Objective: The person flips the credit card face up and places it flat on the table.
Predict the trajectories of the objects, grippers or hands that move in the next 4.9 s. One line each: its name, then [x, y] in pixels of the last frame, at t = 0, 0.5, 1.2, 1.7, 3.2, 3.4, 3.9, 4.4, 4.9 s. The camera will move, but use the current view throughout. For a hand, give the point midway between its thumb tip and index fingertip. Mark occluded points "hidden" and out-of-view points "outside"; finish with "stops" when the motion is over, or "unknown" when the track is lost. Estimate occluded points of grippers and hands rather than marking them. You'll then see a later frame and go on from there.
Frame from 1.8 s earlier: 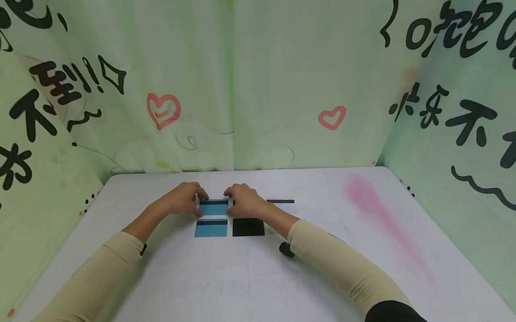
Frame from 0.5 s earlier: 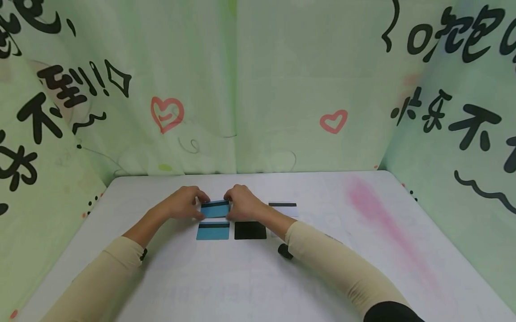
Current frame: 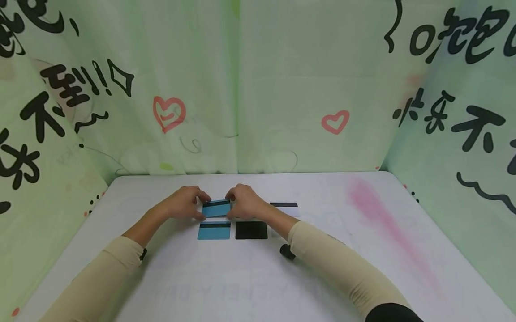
blue VIP card: [216, 208] [217, 207] [218, 206] [219, 204] [228, 200] stops
right hand: [235, 207] [235, 204] [234, 203] [233, 200] [237, 195] [237, 194] [234, 195] [233, 199] [234, 202]

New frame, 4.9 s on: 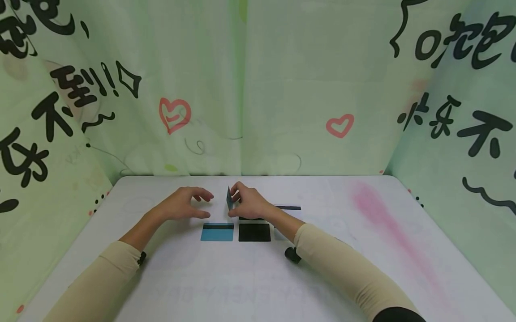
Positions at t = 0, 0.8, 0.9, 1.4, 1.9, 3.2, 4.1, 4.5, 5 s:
blue VIP card: [229, 199] [227, 200] [227, 200] [223, 203] [222, 205] [220, 208] stops

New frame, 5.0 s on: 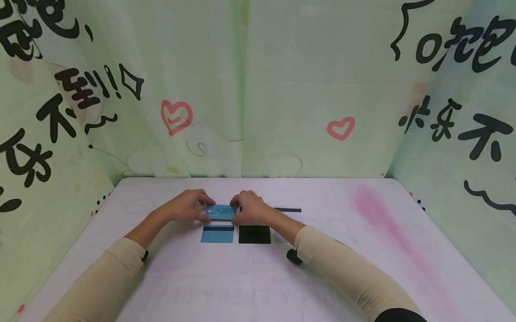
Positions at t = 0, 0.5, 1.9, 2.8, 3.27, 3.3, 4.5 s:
left hand: [221, 212] [222, 212] [222, 212] [222, 212] [221, 212] [221, 212] [216, 229]
right hand: [239, 211] [240, 211] [239, 211] [239, 211] [240, 210] [241, 210] [236, 231]

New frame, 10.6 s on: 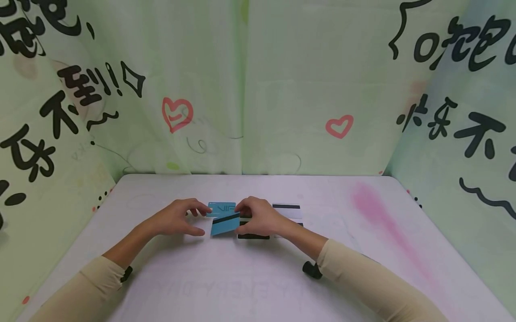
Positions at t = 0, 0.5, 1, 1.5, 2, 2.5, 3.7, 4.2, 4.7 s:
blue VIP card: [225, 224] [228, 225] [232, 222] [235, 219] [234, 218] [233, 220] [233, 219] [231, 220] [225, 223]
right hand: [243, 221] [244, 219] [244, 213] [242, 211] [239, 212] [238, 215] [240, 224] stops

